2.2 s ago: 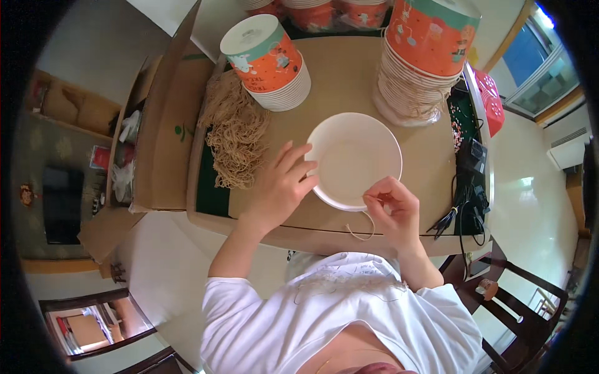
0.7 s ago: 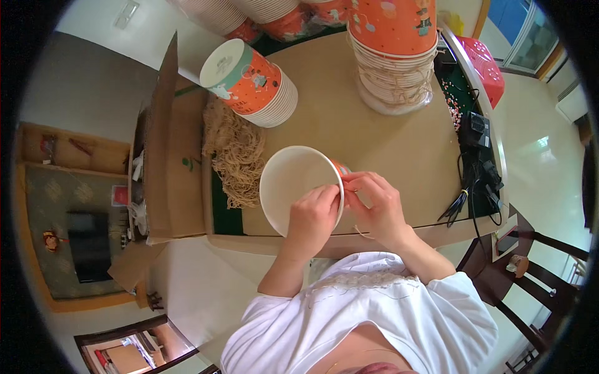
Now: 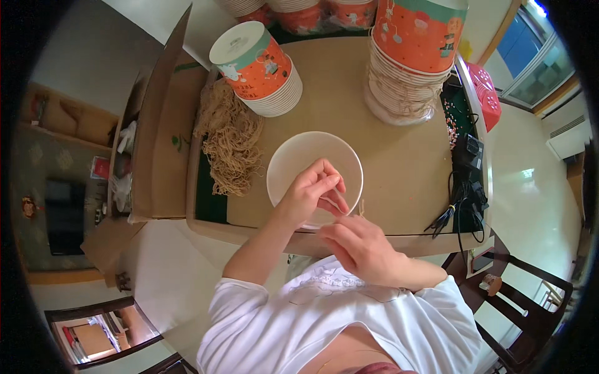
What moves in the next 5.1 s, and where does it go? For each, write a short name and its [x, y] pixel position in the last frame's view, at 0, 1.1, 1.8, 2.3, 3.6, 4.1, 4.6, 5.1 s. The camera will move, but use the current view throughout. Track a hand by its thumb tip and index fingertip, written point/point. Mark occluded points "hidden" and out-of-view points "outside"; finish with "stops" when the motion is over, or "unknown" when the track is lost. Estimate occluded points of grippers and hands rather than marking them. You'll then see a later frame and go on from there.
piece of tan twine: [359, 208] [371, 225] [364, 220] [362, 222] [362, 225] [365, 226] stops
left hand: [333, 176]/[335, 181] [349, 218]/[355, 201] [353, 209]/[352, 210] [355, 204]/[350, 204] [339, 190]/[342, 183] [348, 187]/[343, 181] [362, 194]/[350, 200] [363, 198]/[354, 203]
right hand: [337, 237]/[326, 230] [389, 211]/[386, 208] [367, 211]/[368, 202] [362, 206]/[363, 204] [352, 193]/[360, 189] [363, 189]/[364, 183] [371, 206]/[370, 201] [369, 209]/[370, 204]

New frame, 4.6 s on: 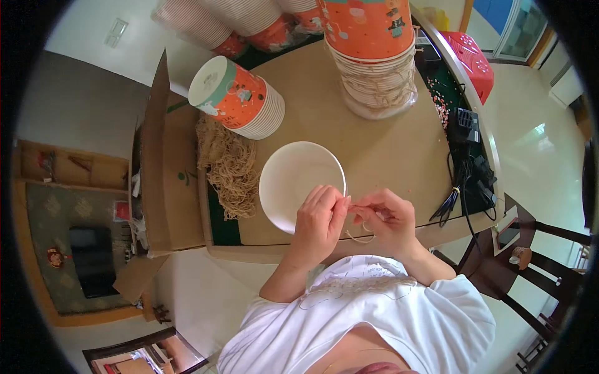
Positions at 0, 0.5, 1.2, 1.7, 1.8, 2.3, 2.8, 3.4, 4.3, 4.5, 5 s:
orange paper bucket with white interior: [302, 187] [306, 186] [303, 185] [301, 184] [301, 184] [300, 188] [306, 190] [286, 198] [283, 191] [288, 183] [293, 184]
piece of tan twine: [361, 228] [360, 230] [357, 233] [356, 233] [356, 233] [354, 233] [326, 191] [311, 196] [310, 206] [314, 199] [319, 190]
left hand: [347, 199]/[338, 207] [349, 203]/[342, 209] [339, 210]/[335, 186] [331, 206]/[330, 189] [332, 207]/[331, 190] [332, 202]/[334, 192] [322, 185]/[326, 185] [318, 185]/[321, 185] [319, 213]/[319, 208] [322, 205]/[318, 202] [330, 204]/[325, 201]
right hand: [360, 209]/[358, 204] [359, 212]/[359, 207] [349, 195]/[351, 191] [342, 199]/[346, 196] [342, 200]/[346, 197] [343, 199]/[345, 195] [335, 237]/[335, 232] [326, 199]/[323, 189] [322, 190]/[321, 186] [324, 185]/[324, 182] [332, 189]/[329, 184]

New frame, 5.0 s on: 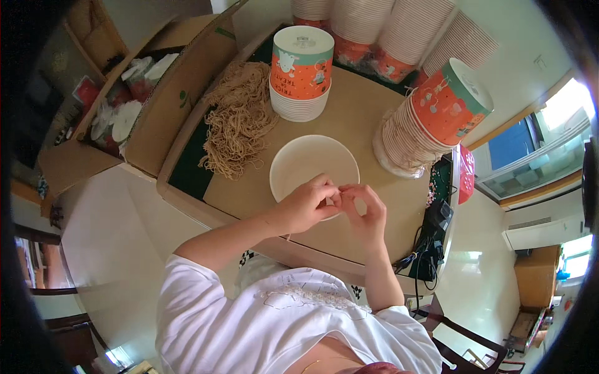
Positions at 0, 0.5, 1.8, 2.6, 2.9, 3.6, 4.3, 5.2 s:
orange paper bucket with white interior: [314, 177] [312, 177] [308, 181] [306, 201] [303, 198] stops
piece of tan twine: [337, 195] [333, 200] [330, 205] [326, 205] [327, 206] [331, 200] [336, 199] [325, 182]
left hand: [336, 212]/[335, 207] [336, 193]/[331, 204] [327, 203]/[328, 200] [321, 203]/[319, 200] [321, 204]/[321, 202] [328, 203]/[323, 201] [331, 201]/[327, 195] [309, 149]/[312, 149]
right hand: [343, 201]/[345, 195] [338, 205]/[339, 200] [332, 206]/[336, 204] [327, 209]/[332, 205] [332, 211]/[336, 208] [334, 210]/[334, 206] [335, 210]/[338, 205] [337, 222]/[340, 211]

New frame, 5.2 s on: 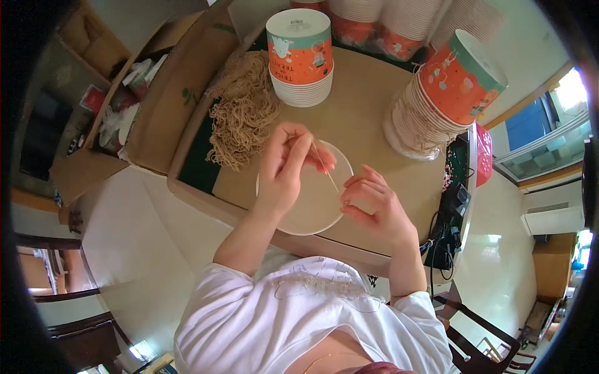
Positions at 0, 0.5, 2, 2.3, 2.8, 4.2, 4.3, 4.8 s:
orange paper bucket with white interior: [305, 187] [311, 183] [334, 183] [328, 194] [296, 142] [321, 172] stops
piece of tan twine: [327, 170] [327, 178] [457, 171] [384, 186] [329, 180] [331, 198] stops
left hand: [306, 137]/[309, 136] [292, 129]/[296, 128] [310, 230]/[311, 224] [282, 225]/[288, 219] [328, 181]/[332, 150] [323, 194]/[327, 182] [321, 195]/[324, 182] [324, 202]/[327, 177]
right hand: [343, 212]/[346, 200] [346, 205]/[349, 201] [458, 181]/[455, 180] [431, 161]/[430, 164] [380, 163]/[376, 166] [338, 208]/[343, 205] stops

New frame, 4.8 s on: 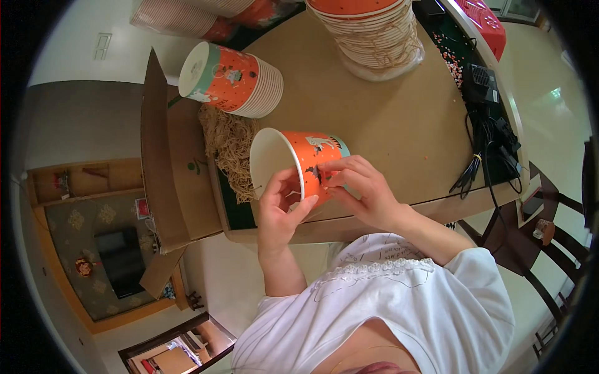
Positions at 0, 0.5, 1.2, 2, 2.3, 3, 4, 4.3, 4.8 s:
piece of tan twine: [319, 190] [324, 206] [338, 187] [339, 190] [338, 190] [341, 184] [341, 182] [340, 162] [330, 176]
left hand: [314, 196]/[303, 171] [325, 194]/[315, 164] [333, 188]/[321, 185] [334, 183]/[330, 195] [335, 185]/[330, 191] [337, 186]/[335, 187] [339, 183]/[333, 184] [335, 181]/[326, 155] [328, 186]/[324, 161]
right hand: [334, 192]/[334, 187] [340, 188]/[341, 184] [346, 184]/[344, 192] [349, 190]/[351, 188] [347, 193]/[344, 188] [349, 186]/[350, 184] [348, 185]/[350, 183] [345, 161]/[347, 158] [337, 170]/[339, 164]

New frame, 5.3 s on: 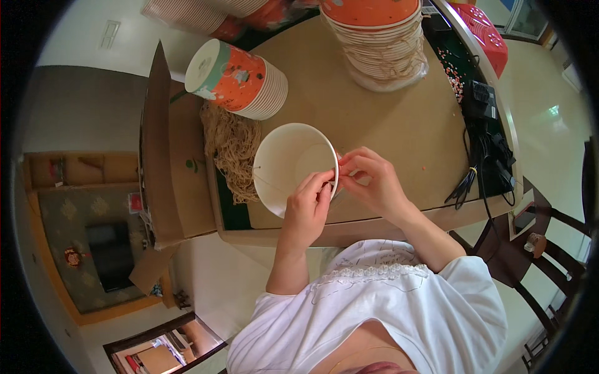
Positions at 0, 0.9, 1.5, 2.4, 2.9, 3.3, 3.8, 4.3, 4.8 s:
orange paper bucket with white interior: [297, 170] [299, 168] [299, 156] [299, 157] [296, 169] [294, 177] [292, 184] [289, 182] [277, 187]
piece of tan twine: [335, 178] [300, 206] [285, 173] [282, 174] [326, 184] [325, 183] [324, 187] [325, 192] [313, 190]
left hand: [331, 186]/[333, 174] [336, 211]/[332, 204] [343, 199]/[336, 190] [333, 212]/[323, 207] [324, 202]/[324, 199] [328, 198]/[321, 197] [323, 200]/[321, 197] [314, 207]/[314, 207] [309, 187]/[313, 193]
right hand: [343, 179]/[342, 172] [334, 173]/[336, 168] [331, 174]/[333, 170] [331, 179]/[333, 175] [331, 177]/[331, 176] [330, 181]/[326, 180] [329, 188]/[324, 186] [328, 184]/[324, 182] [322, 192]/[315, 186]

